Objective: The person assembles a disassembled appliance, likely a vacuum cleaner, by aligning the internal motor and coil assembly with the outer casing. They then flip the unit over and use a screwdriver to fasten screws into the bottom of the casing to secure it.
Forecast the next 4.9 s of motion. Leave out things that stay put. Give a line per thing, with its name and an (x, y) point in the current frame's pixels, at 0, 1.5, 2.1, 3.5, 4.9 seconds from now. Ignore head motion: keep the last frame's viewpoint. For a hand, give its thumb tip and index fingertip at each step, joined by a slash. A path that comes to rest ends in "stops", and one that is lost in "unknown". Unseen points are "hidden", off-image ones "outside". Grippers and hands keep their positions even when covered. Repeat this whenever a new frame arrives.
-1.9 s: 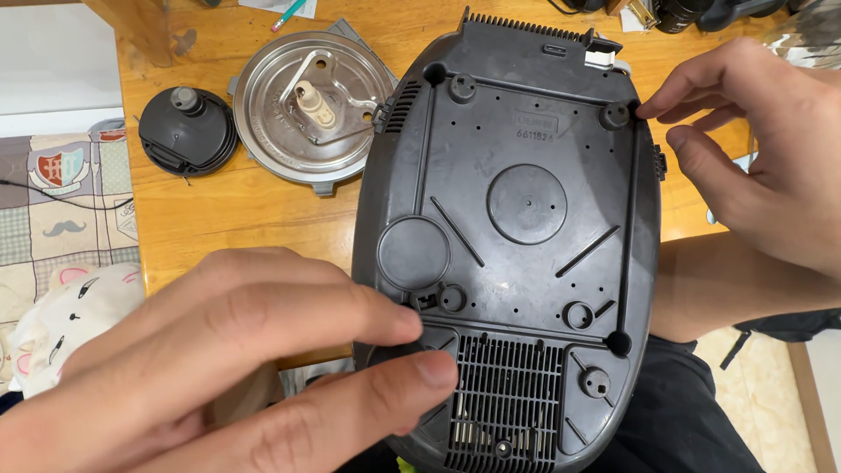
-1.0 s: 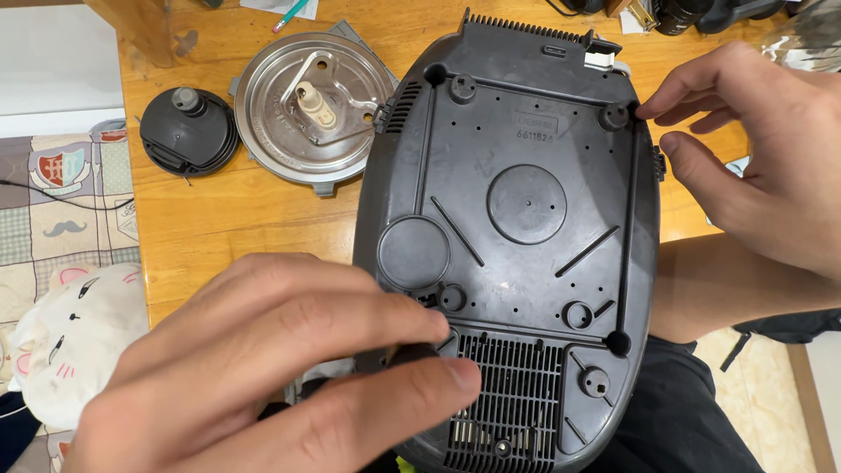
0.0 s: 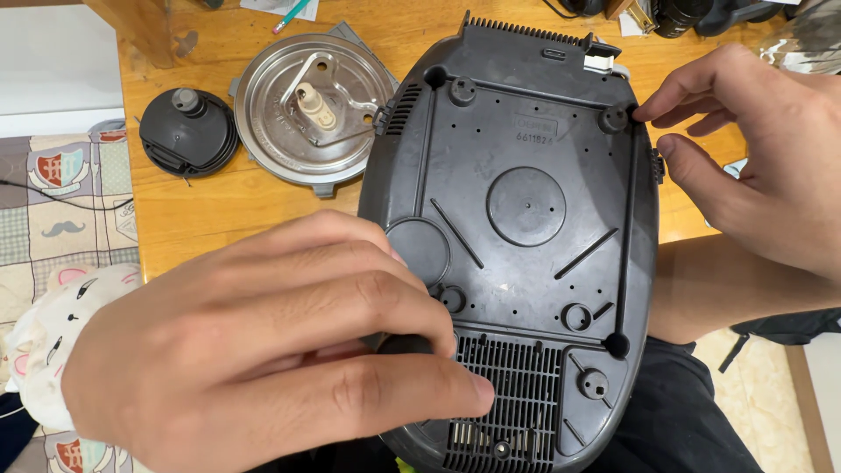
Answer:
left hand: (384, 388)/(391, 300) (391, 316)/(433, 352) (471, 323)/(438, 331) (410, 379)/(447, 369) (405, 319)/(470, 328)

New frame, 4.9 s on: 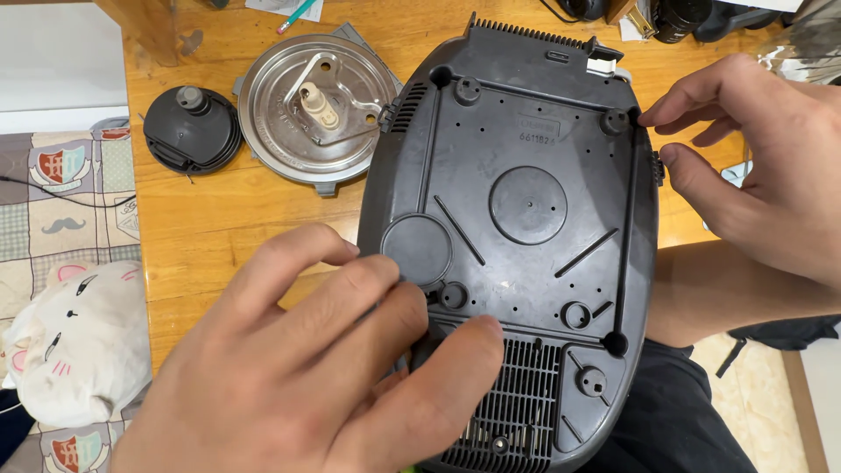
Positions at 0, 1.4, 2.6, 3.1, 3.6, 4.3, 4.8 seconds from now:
black-handled screwdriver: (423, 349) (635, 248) (788, 165) (752, 136) (726, 254) (711, 270) (748, 277)
left hand: (414, 315)/(477, 324) (506, 360)/(469, 214) (319, 117)/(326, 107) (377, 123)/(394, 112) (551, 256)/(526, 250) (549, 253)/(536, 242) (524, 244)/(540, 253)
right hand: (671, 144)/(665, 116) (595, 260)/(582, 191) (733, 138)/(733, 137) (748, 164)/(711, 145) (782, 309)/(686, 260) (783, 324)/(726, 294) (804, 298)/(672, 257)

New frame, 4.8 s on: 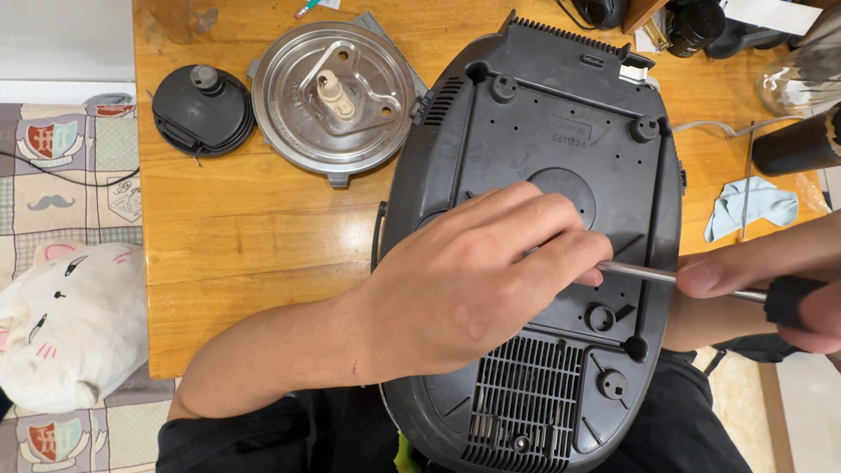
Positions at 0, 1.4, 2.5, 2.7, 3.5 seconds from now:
black-handled screwdriver: (769, 297) (771, 366) (779, 357) (773, 365) (750, 372)
left hand: (564, 255)/(583, 266) (622, 387)/(714, 349) (597, 398)/(710, 349) (603, 401)/(712, 347) (618, 434)/(640, 399)
right hand: (807, 318)/(681, 271) (809, 403)/(759, 357) (792, 365)/(745, 318) (802, 392)/(751, 340) (770, 408)/(704, 360)

